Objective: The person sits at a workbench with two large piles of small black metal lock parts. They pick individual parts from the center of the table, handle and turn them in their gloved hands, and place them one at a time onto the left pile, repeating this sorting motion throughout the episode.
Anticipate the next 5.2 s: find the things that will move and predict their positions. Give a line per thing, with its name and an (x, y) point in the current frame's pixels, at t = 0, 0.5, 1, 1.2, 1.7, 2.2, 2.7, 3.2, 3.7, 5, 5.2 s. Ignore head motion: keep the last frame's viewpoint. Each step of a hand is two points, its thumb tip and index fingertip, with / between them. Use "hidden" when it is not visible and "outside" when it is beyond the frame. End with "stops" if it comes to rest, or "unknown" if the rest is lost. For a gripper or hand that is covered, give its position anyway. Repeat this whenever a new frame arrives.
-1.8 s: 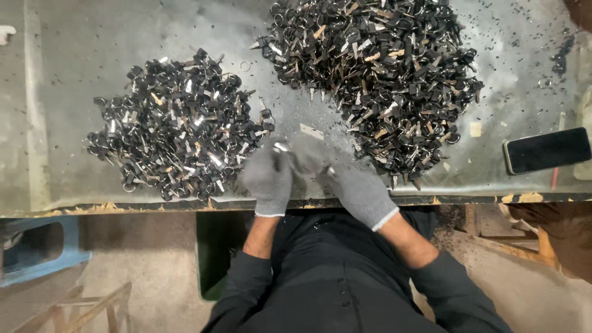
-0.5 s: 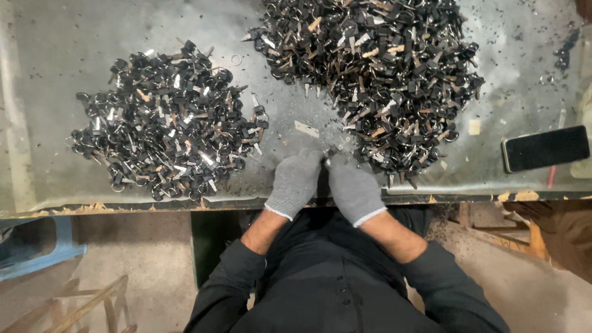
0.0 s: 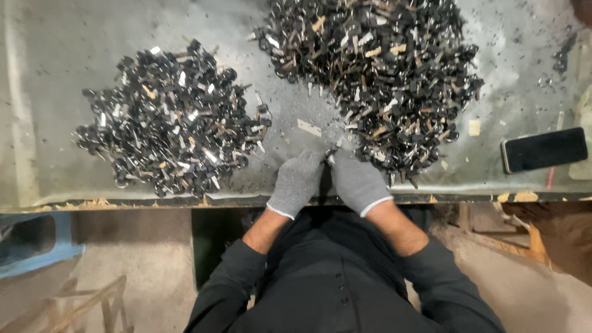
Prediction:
black-headed keys on a ring: (330, 153) (323, 143) (330, 157) (335, 153) (327, 158) (330, 165) (323, 149) (327, 146) (323, 145) (324, 152) (324, 153)
small shiny metal blade: (330, 160) (332, 163) (334, 166) (331, 170) (335, 162) (329, 183) (330, 160) (333, 160) stops
left hand: (319, 166)/(321, 156) (313, 166)/(320, 151) (319, 166)/(317, 161) (318, 168)/(317, 166) (322, 166)/(319, 164) (328, 165)/(336, 146) (318, 164)/(317, 157) (320, 159)/(320, 153) (317, 162)/(312, 144) (319, 166)/(315, 161) (319, 165)/(316, 160)
right hand: (334, 168)/(341, 163) (339, 171)/(333, 149) (338, 174)/(346, 158) (342, 172)/(343, 159) (335, 170)/(339, 151) (328, 195)/(337, 185) (331, 167)/(338, 145) (344, 162)/(343, 151) (333, 168)/(332, 156) (331, 168)/(336, 143) (328, 170)/(332, 156)

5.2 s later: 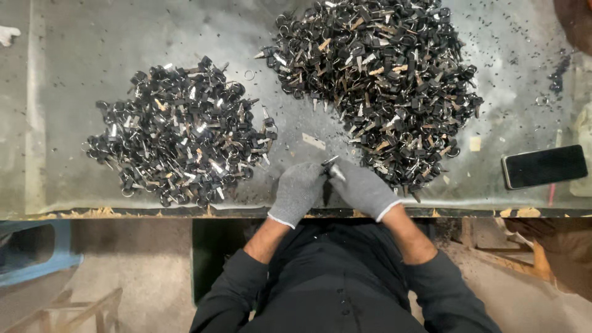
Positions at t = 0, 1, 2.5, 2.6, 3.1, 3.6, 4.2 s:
small shiny metal blade: (338, 173) (337, 177) (329, 183) (329, 182) (338, 184) (332, 180) (336, 186)
left hand: (322, 178)/(319, 173) (319, 180)/(314, 178) (315, 188)/(315, 183) (319, 186)/(316, 183) (321, 184)/(316, 183) (321, 183)/(314, 190) (349, 124)/(354, 107)
right hand: (331, 183)/(335, 169) (337, 188)/(336, 160) (336, 190)/(339, 166) (337, 186)/(339, 161) (338, 196)/(347, 188) (341, 181)/(347, 176) (334, 194)/(341, 167)

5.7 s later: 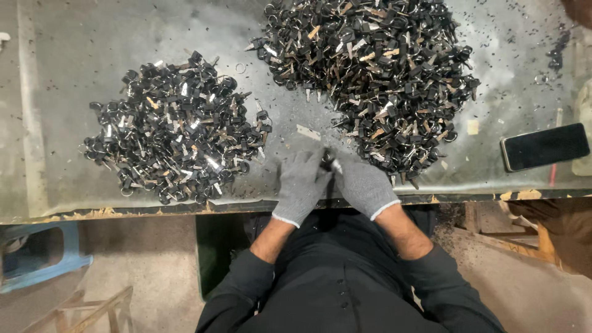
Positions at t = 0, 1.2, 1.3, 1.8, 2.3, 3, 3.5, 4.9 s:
small shiny metal blade: (337, 166) (335, 165) (332, 164) (333, 166) (332, 163) (332, 169) (332, 173) (313, 184)
left hand: (326, 174)/(322, 155) (320, 167)/(319, 158) (318, 166)/(319, 157) (321, 166)/(319, 153) (319, 169)/(318, 164) (314, 169)/(322, 158) (312, 172)/(310, 166) (313, 160)/(320, 143)
right hand: (339, 174)/(340, 157) (327, 173)/(335, 162) (327, 174)/(336, 164) (335, 172)/(337, 150) (330, 174)/(334, 155) (328, 177)/(333, 159) (340, 181)/(340, 168) (316, 192)/(322, 176)

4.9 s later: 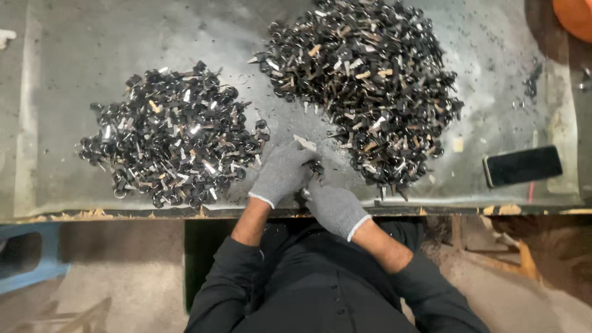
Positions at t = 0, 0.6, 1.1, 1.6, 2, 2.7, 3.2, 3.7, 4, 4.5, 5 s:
black-headed keys on a ring: (315, 168) (314, 167) (321, 169) (320, 161) (317, 165) (317, 162) (315, 165) (278, 153) (270, 156) stops
small shiny metal blade: (306, 193) (322, 175) (322, 175) (323, 177) (322, 182) (322, 171) (324, 175) (328, 173) (321, 181) (332, 182) (329, 175)
left hand: (307, 170)/(315, 154) (309, 181)/(309, 170) (309, 181)/(312, 173) (308, 181)/(309, 160) (310, 183)/(307, 183) (312, 178)/(311, 179) (311, 182)/(309, 178) (286, 162)/(281, 165) (337, 132)/(338, 110) (311, 179)/(303, 155) (311, 179)/(312, 172)
right hand: (309, 201)/(316, 186) (318, 187)/(316, 156) (332, 180)/(335, 172) (319, 189)/(321, 177) (329, 184)/(332, 171) (334, 177)/(334, 165) (330, 178)/(330, 156) (321, 184)/(326, 167) (322, 192)/(326, 168) (330, 188)/(332, 173) (327, 187)/(332, 180)

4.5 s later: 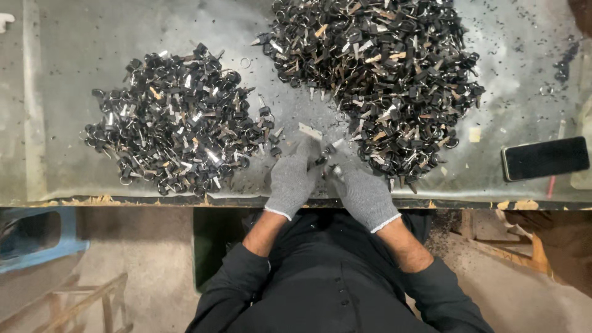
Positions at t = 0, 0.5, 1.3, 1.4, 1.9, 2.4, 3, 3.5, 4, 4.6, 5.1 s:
black-headed keys on a ring: (327, 154) (328, 159) (330, 150) (330, 149) (332, 160) (327, 166) (334, 168) (329, 170) (324, 151) (329, 148) (330, 151)
left hand: (317, 168)/(308, 143) (317, 169)/(318, 161) (315, 169)/(325, 157) (315, 167)/(323, 154) (323, 171)/(319, 171) (322, 185)/(314, 183) (328, 160)/(329, 136) (310, 164)/(332, 153) (322, 164)/(319, 153) (317, 164)/(323, 146) (316, 164)/(320, 156)
right hand: (336, 178)/(338, 163) (332, 177)/(339, 170) (339, 169)/(342, 162) (328, 177)/(333, 167) (338, 172)/(345, 170) (327, 176)/(334, 169) (342, 183)/(352, 166) (334, 191)/(343, 173) (330, 173)/(337, 148) (339, 163)/(339, 151) (337, 163)/(338, 159)

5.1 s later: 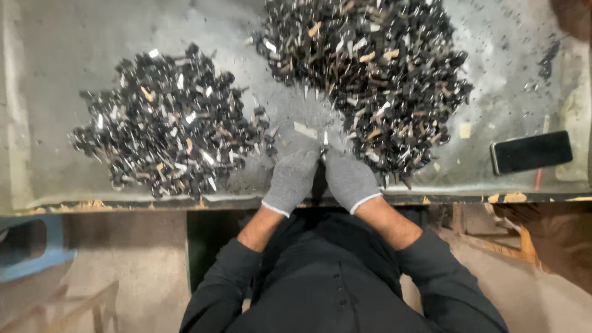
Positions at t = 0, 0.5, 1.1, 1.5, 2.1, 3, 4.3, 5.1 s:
black-headed keys on a ring: (325, 150) (324, 149) (325, 149) (324, 156) (326, 160) (329, 161) hidden hidden
small shiny metal blade: hidden hidden (326, 162) hidden hidden (326, 174) hidden (347, 155)
left hand: (312, 163)/(315, 155) (312, 165)/(316, 154) (314, 168)/(312, 159) (311, 171)/(321, 157) (313, 170)/(321, 157) (315, 175)/(325, 161) (336, 103)/(332, 96) (321, 164)/(324, 149)
right hand: (332, 161)/(333, 157) (336, 169)/(332, 153) (332, 168)/(336, 160) (337, 171)/(336, 153) (334, 174)/(338, 172) (329, 181)/(338, 173) (340, 181)/(349, 157) (343, 161)/(351, 148)

